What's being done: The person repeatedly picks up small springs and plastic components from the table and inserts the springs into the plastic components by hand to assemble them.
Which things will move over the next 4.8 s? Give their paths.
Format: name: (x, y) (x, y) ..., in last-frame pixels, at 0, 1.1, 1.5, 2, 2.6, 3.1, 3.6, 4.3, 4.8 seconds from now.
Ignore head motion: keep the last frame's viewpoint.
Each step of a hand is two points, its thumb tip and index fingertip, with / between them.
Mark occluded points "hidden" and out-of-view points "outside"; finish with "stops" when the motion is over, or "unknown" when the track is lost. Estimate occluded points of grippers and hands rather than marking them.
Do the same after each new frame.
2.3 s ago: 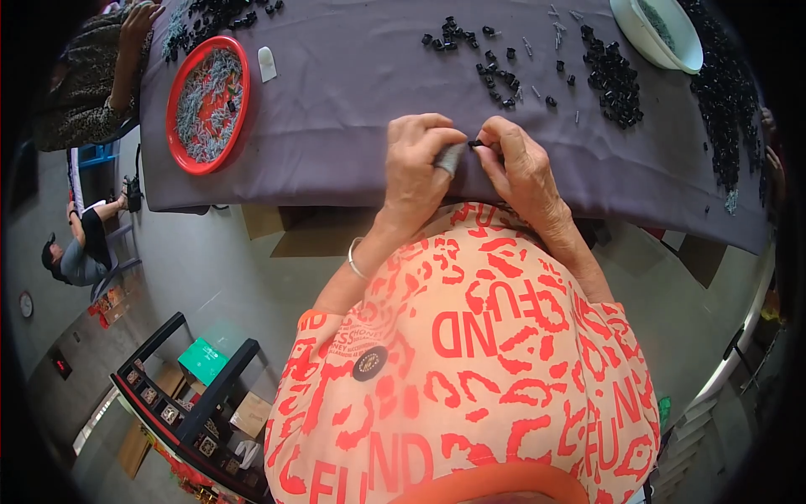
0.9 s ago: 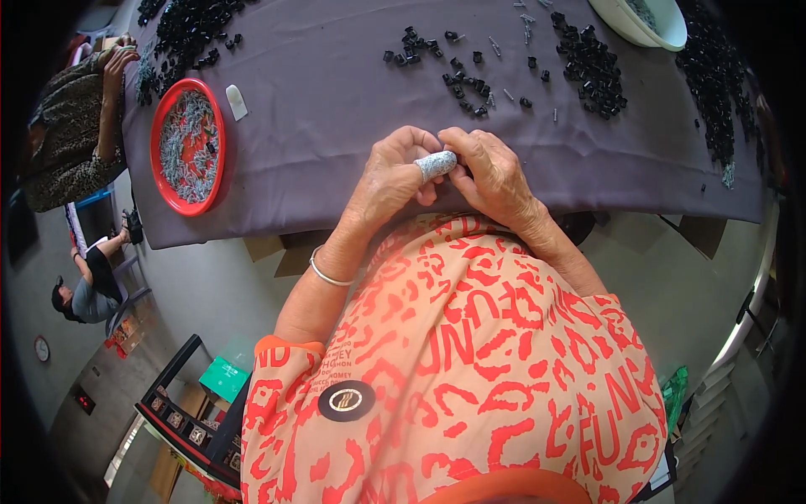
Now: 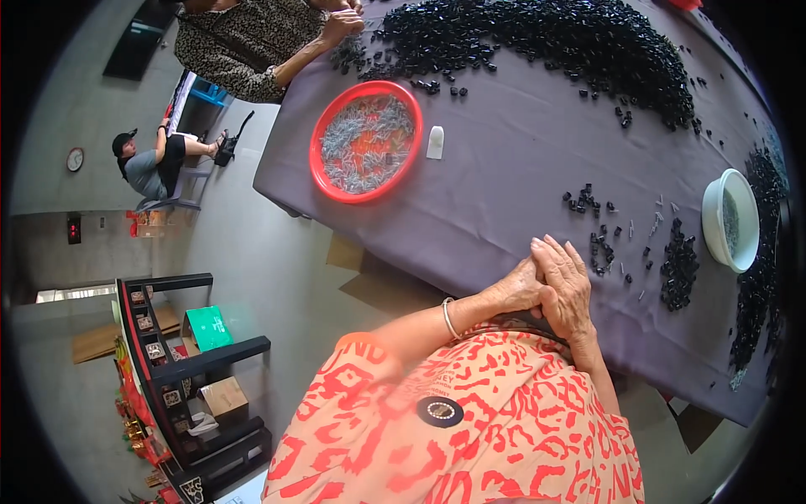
black plastic component: hidden hidden hidden hidden hidden (570, 216) (570, 216) (570, 216) (570, 243)
small metal spring: hidden hidden hidden hidden hidden hidden (628, 239) (587, 281) (581, 282)
black plastic cap: hidden hidden hidden hidden (572, 222) (566, 232) (560, 241) stops
left hand: (564, 291)/(561, 274) (551, 301)/(556, 291) (512, 242)/(517, 233) (496, 186)/(498, 174) (561, 221)/(566, 211) (544, 249)/(554, 242) (543, 245)/(550, 226) (547, 227)/(548, 206) (564, 214)/(569, 204)
right hand: (540, 285)/(535, 247) (585, 224)/(585, 210) (582, 227)/(585, 217) (621, 256)/(624, 248) (615, 257)/(619, 249) (622, 235)/(627, 232) (631, 244)/(635, 241) (593, 287)/(596, 282) (587, 287)/(591, 284)

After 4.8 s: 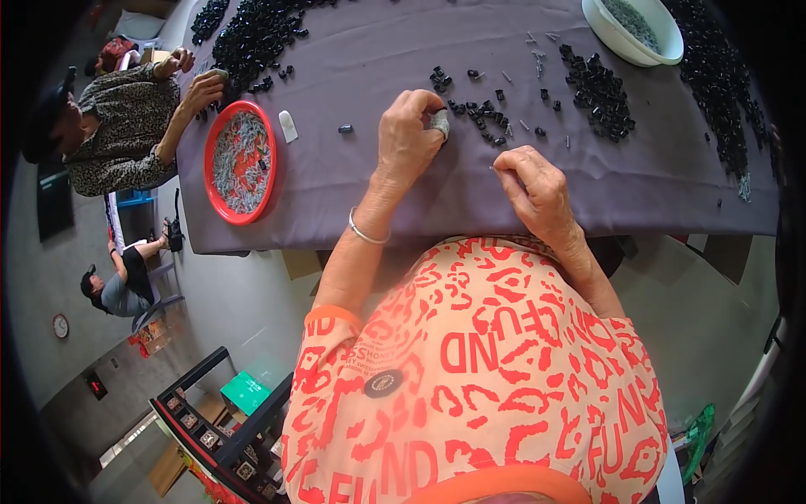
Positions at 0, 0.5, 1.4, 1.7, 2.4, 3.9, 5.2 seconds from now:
black plastic component: (452, 136) (467, 163) (475, 176) (468, 175) (424, 174) (463, 176) (465, 173)
small metal spring: (492, 166) (488, 162) (478, 177) (471, 178) (430, 173) (468, 174) hidden
black plastic cap: (441, 141) (441, 141) (441, 141) (441, 141) (441, 141) (477, 172) (468, 172)
left hand: (441, 113)/(440, 102) (448, 160)/(456, 152) (467, 182)/(468, 170) (457, 179)/(461, 170) (404, 182)/(415, 170) (450, 182)/(452, 169) (460, 181)/(460, 167)
right hand: (504, 169)/(503, 163) (499, 165)/(500, 156) (487, 180)/(485, 172) (480, 181)/(482, 173) (460, 141)/(457, 125) (488, 180)/(484, 165) (478, 174)/(472, 164)

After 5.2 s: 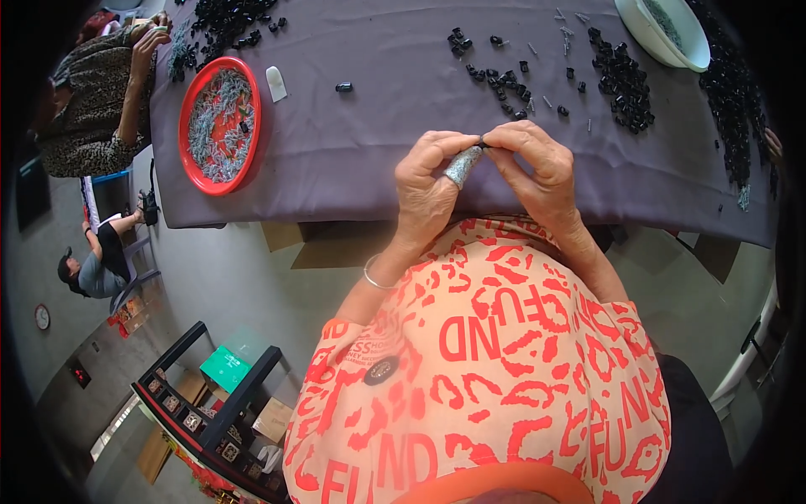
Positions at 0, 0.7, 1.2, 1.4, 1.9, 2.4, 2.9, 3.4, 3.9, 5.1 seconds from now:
black plastic component: (479, 146) hidden hidden hidden hidden hidden hidden hidden hidden (367, 88)
left hand: (472, 154)/(474, 139) (471, 148)/(472, 147) (462, 160)/(465, 155) (459, 153)/(470, 146) (458, 172)/(453, 140) (464, 167)/(455, 140) (474, 163)/(457, 129) (474, 157)/(472, 143) (368, 96)/(370, 75) (482, 151)/(483, 148)
right hand: (493, 149)/(490, 136) (484, 153)/(465, 120) (460, 171)/(448, 135) (447, 162)/(434, 128) (411, 175)/(404, 138) (414, 178)/(401, 135) (418, 172)/(406, 128) (437, 166)/(424, 129) (516, 71)/(524, 63) (507, 158)/(509, 144)

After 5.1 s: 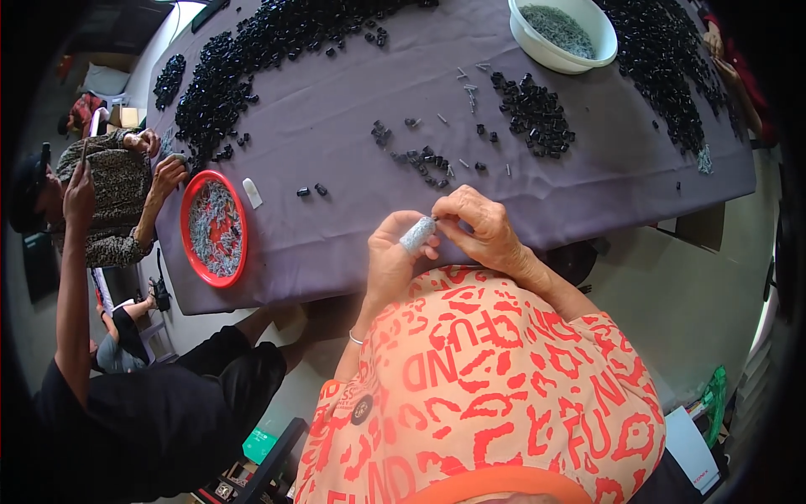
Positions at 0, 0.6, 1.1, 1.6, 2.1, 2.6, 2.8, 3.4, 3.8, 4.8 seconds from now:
handful of black plastic components: hidden hidden hidden hidden (355, 30) (383, 103) (396, 140) (426, 148) (431, 152) (445, 153)
left hand: (420, 221)/(423, 217) (411, 195)/(404, 190) (424, 176)/(422, 165) (395, 140)/(377, 125) (408, 144)/(397, 133) (386, 137)/(367, 124) (366, 135)/(352, 122) (339, 96)/(322, 84) (384, 110)/(364, 88) (461, 196)/(446, 151)
right hand: (443, 221)/(438, 211) (443, 163)/(438, 152) (419, 129)/(410, 118) (406, 96)/(399, 85) (334, 55)/(327, 27) (361, 94)/(349, 86) (390, 130)/(370, 120) (446, 189)/(428, 164) (486, 178)/(479, 165) (497, 127)/(495, 118)

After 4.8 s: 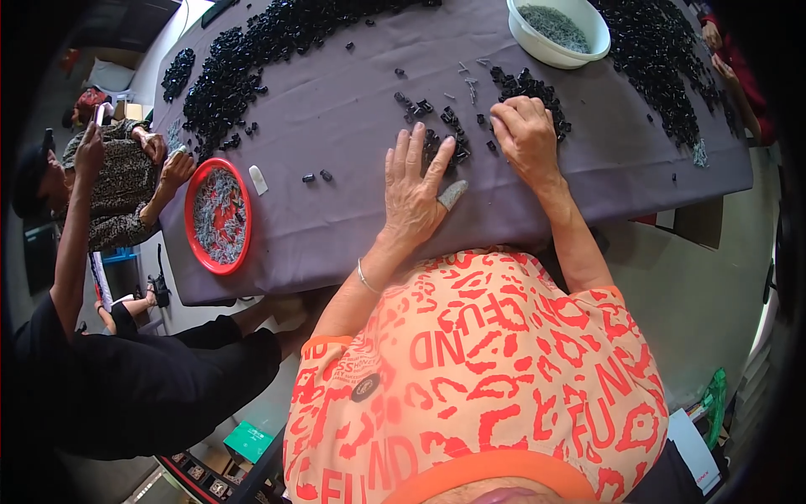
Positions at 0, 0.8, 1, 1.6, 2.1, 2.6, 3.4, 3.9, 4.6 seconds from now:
handful of black plastic components: (446, 141) (440, 149) (431, 151) stops
small metal spring: hidden hidden (506, 139) (516, 155) (474, 174) (460, 192) (447, 204) (418, 199) (418, 191)
black plastic component: hidden hidden hidden hidden (470, 174) (457, 191) (445, 206) (413, 201) (414, 194)
left hand: (461, 185)/(448, 141) (437, 187)/(426, 160) (423, 182)/(417, 165) (480, 153)/(490, 136) (464, 178)/(467, 171) (451, 200)/(450, 187) (442, 214)/(445, 204) (408, 206)/(413, 198) (407, 199)/(411, 192)
right hand: (495, 119)/(494, 110) (479, 106)/(479, 101) (512, 141)/(512, 135) (524, 157)/(523, 151) (482, 176)/(481, 168) (470, 191)/(469, 185) (452, 207)/(452, 201) (433, 177)/(429, 164) (440, 174)/(432, 165)

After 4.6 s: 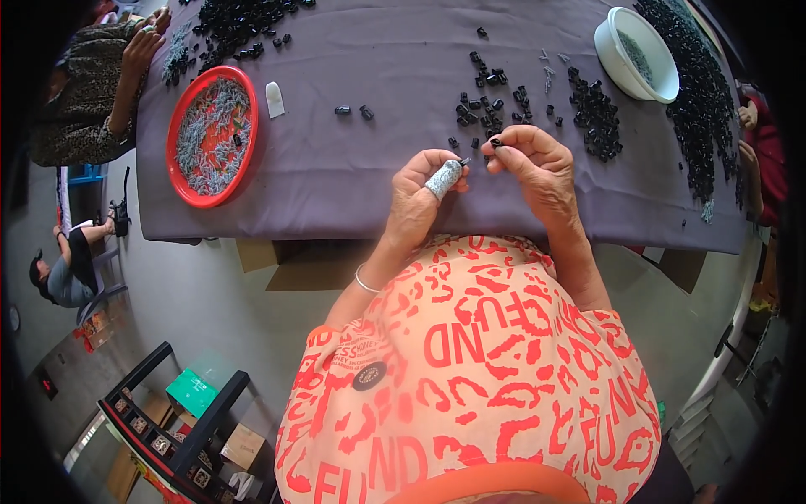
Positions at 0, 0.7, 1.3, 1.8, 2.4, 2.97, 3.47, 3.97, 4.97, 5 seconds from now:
small metal spring: (467, 160) (493, 180) hidden hidden hidden hidden hidden hidden hidden hidden
black plastic component: (461, 163) (486, 181) (487, 185) (483, 181) (469, 183) (468, 184) (466, 186) (467, 183) hidden hidden
black plastic cap: (496, 144) (507, 177) (493, 182) (489, 180) (481, 182) (473, 184) (471, 186) hidden hidden hidden
left hand: (452, 166)/(457, 159) (476, 186)/(478, 176) (479, 192)/(482, 182) (473, 192)/(475, 182) (455, 189)/(460, 176) (454, 190)/(463, 174) (446, 192)/(455, 176) (459, 188)/(455, 184) (461, 198)/(450, 186) (462, 197)/(450, 185)
right hand: (501, 151)/(494, 138) (510, 182)/(511, 168) (497, 191)/(497, 178) (495, 184)/(492, 172) (482, 184)/(477, 175) (480, 186)/(475, 174) (476, 188)/(474, 175) (472, 191)/(471, 169) (426, 215)/(416, 164) (425, 214)/(416, 163)

